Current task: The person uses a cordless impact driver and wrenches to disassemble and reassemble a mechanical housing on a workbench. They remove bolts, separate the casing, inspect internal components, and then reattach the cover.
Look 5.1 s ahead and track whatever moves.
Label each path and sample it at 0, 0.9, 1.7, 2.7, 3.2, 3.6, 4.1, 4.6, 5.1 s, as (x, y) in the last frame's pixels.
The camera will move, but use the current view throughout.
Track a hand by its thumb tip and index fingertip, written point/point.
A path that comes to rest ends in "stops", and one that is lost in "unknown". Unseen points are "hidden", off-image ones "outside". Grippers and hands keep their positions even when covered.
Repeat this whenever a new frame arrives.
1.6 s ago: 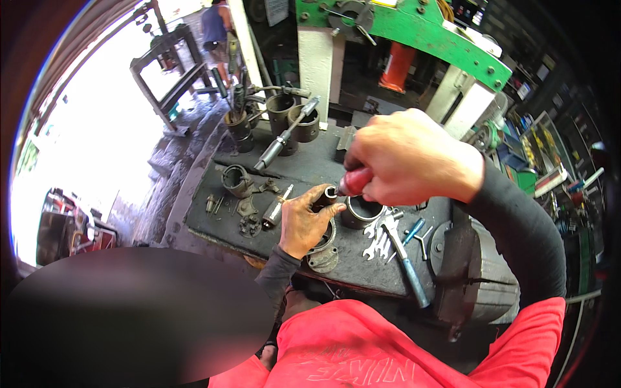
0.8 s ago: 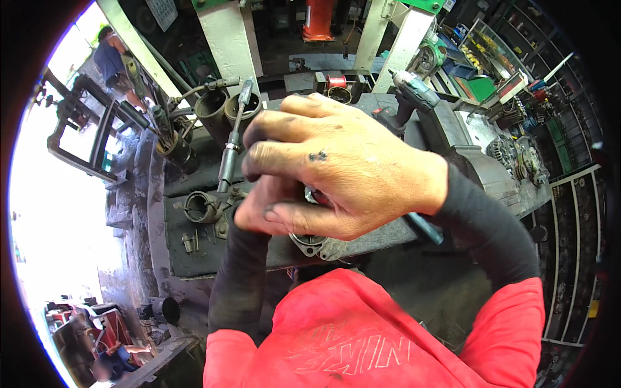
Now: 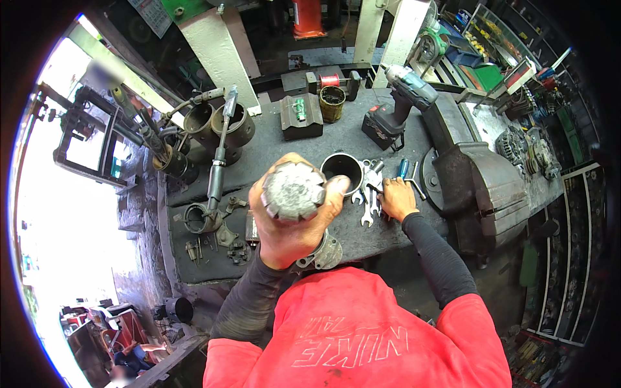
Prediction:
red-handled manual impact screwdriver: (293, 191) (324, 196) (327, 182) (326, 182) (316, 190) (319, 184) (319, 189) (318, 193) (326, 204)
claw hammer with blue handle: (386, 192) (382, 140) (397, 108) (392, 117) (389, 122) (388, 127) (388, 133) (418, 127) (375, 114)
left hand: (340, 188)/(318, 189) (363, 215)/(347, 196) (360, 209)/(344, 193) (358, 213)/(339, 198) (357, 222)/(338, 198) (356, 212)/(333, 199) (361, 212)/(341, 190) (356, 218)/(335, 203) (359, 215)/(337, 203)
right hand: (381, 197)/(387, 185) (336, 211)/(351, 143) (348, 196)/(359, 158) (338, 200)/(342, 147) (340, 200)/(344, 157) (359, 224)/(364, 154) (334, 210)/(343, 159) (353, 208)/(363, 151) (329, 207)/(343, 146)

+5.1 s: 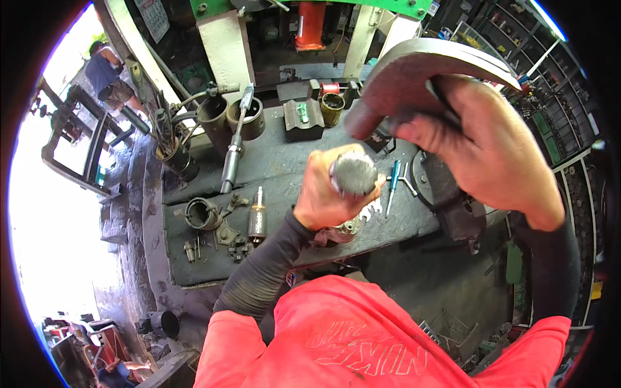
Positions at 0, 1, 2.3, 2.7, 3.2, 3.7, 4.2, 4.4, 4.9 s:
red-handled manual impact screwdriver: (353, 175) (308, 109) (330, 182) (323, 167) (331, 164) (331, 162) (340, 166) (352, 170) (365, 147)
claw hammer with blue handle: (427, 78) (405, 183) hidden (427, 166) (402, 164) (402, 173) (411, 185) (414, 189) (414, 189)
left hand: (382, 183)/(363, 173) (332, 112)/(319, 119) (334, 219)/(332, 165) (360, 180)/(340, 178) (360, 161)/(346, 161) (368, 187)/(358, 152) (358, 190)/(343, 152) (343, 211)/(333, 185) (325, 214)/(319, 206)
right hand: (392, 140)/(393, 106) (393, 176)/(397, 163) (342, 207)/(328, 145) (396, 157)/(398, 146) (391, 166)/(399, 156) (396, 174)/(402, 164) (350, 191)/(335, 153) (352, 184)/(321, 156) (325, 170)/(334, 142)

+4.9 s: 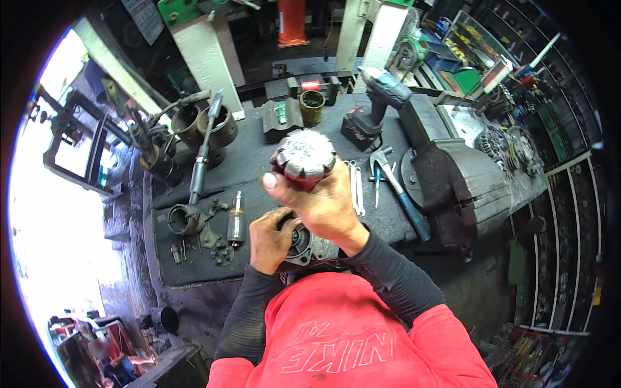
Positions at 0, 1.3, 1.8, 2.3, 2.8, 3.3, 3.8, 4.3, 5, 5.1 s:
red-handled manual impact screwdriver: (305, 161) (357, 176) stops
claw hammer with blue handle: (401, 194) (401, 194) (401, 194) (398, 178) (403, 184) (326, 214) (291, 220) (290, 213) (259, 204) (262, 210)
round cast metal gear housing: (297, 241) (301, 236) (294, 222) (291, 220) (293, 219) (295, 221) (300, 226) (303, 227) stops
left hand: (297, 221)/(291, 212) (267, 202)/(273, 204) (265, 185)/(271, 188) (271, 221)/(264, 211) (277, 223)/(275, 215) (289, 222)/(284, 216) (290, 222)/(284, 210) (293, 220)/(288, 212) stops
right hand: (264, 188)/(276, 156) (319, 264)/(319, 238) (320, 246)/(320, 229) (400, 194)/(408, 179) (399, 184)/(406, 174) (333, 223)/(324, 210) (300, 234)/(298, 224) (307, 228)/(304, 213) (294, 226)/(286, 210) (298, 228)/(292, 213)

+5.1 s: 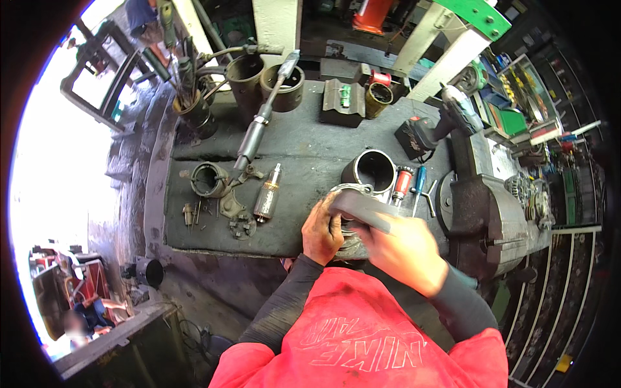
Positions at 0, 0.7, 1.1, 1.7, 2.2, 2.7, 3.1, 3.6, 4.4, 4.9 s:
claw hammer with blue handle: (374, 215) (429, 197) (435, 209) stops
long dark socket extension bit: (394, 225) (394, 225) (394, 225) (394, 222) (394, 219) (403, 260) (389, 258) (359, 262) (317, 276) (369, 257)
cordless impact driver: (442, 124) (442, 124) (442, 124) (442, 124) (442, 124) (440, 119) (501, 144) (446, 273) (415, 293) (436, 295)
left hand: (338, 215)/(336, 202) (332, 212)/(330, 204) (329, 231)/(301, 202) (401, 203)/(390, 203) (400, 230)/(386, 224) (406, 262)/(396, 248) (392, 263)/(384, 247) (365, 273)/(372, 242) (349, 284)/(347, 268) (376, 270)/(385, 243)
right hand: (366, 231)/(365, 214) (425, 197)/(434, 188) (387, 206)/(403, 197) (401, 192)/(397, 187) (395, 195)/(400, 199) (420, 109)/(423, 104) (486, 130)/(488, 120) (420, 291)/(423, 256) (400, 310)/(402, 276) (419, 305)/(430, 267)

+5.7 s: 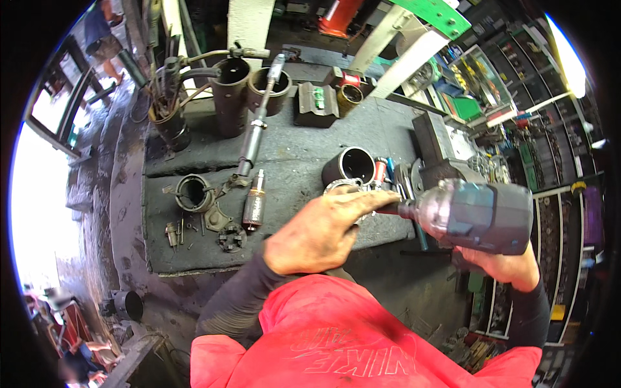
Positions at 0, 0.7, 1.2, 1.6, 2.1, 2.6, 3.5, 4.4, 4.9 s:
long dark socket extension bit: (388, 208) (362, 200) (344, 203) (363, 213) (358, 206) (351, 194) (321, 210) (311, 195) (400, 138)
cordless impact driver: (475, 221) (443, 205) (432, 213) (465, 226) (461, 214) (439, 197) (452, 121) (412, 112) (412, 112)
round cast metal gear housing: (342, 191) (342, 191) (346, 205) stops
left hand: (359, 229)/(396, 195) (342, 237)/(369, 191) (354, 230)/(344, 188) (356, 228)/(343, 187) (354, 229)/(345, 188) (354, 229)/(336, 182) (323, 211)/(321, 205) (330, 198)/(325, 193) (380, 174)/(372, 165)
right hand: (461, 258)/(464, 221) (443, 244)/(439, 196) (438, 248)/(425, 208) (460, 266)/(445, 236) (457, 257)/(449, 225) (441, 238)/(433, 193) (437, 122)/(444, 103) (403, 134)/(407, 129) (374, 142)/(364, 157)

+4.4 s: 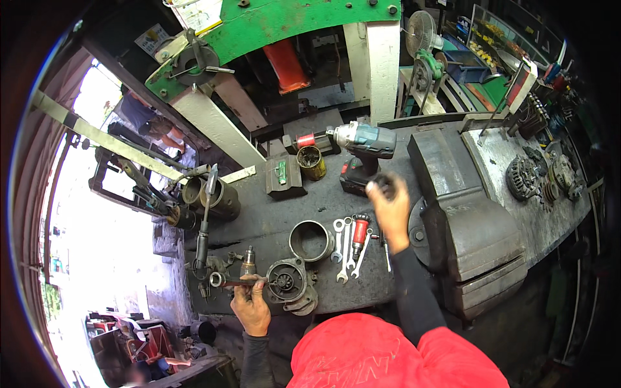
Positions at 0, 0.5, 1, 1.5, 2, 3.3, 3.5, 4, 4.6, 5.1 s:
claw hammer with blue handle: (402, 248) (402, 248) (402, 248) (402, 248) (401, 251) (393, 266) stops
long dark socket extension bit: (233, 281) (332, 206) (336, 184) (338, 193) (330, 204) (330, 204) (329, 199) (331, 210) (304, 258) (296, 273)
round cast metal gear housing: (288, 283) (288, 283) (288, 283) (288, 283) (288, 283) (289, 283) (289, 283) (282, 284) (274, 287) (260, 296)
left hand: (261, 279)/(257, 276) (322, 248)/(319, 237) (333, 230)/(332, 221) (210, 288)/(210, 290) (206, 278)/(204, 276) (307, 293)/(280, 257) (310, 293)/(279, 258) (312, 295)/(284, 254) (306, 296)/(286, 255) (303, 286)/(293, 257)
right hand: (362, 186)/(376, 174) (314, 214)/(310, 230) (335, 178)/(338, 192) (344, 199)/(353, 196) (406, 252)/(410, 247) (348, 236)/(351, 228) (335, 210)/(340, 199) (332, 212)/(330, 210) (302, 264)/(303, 255) (295, 283)/(292, 272)

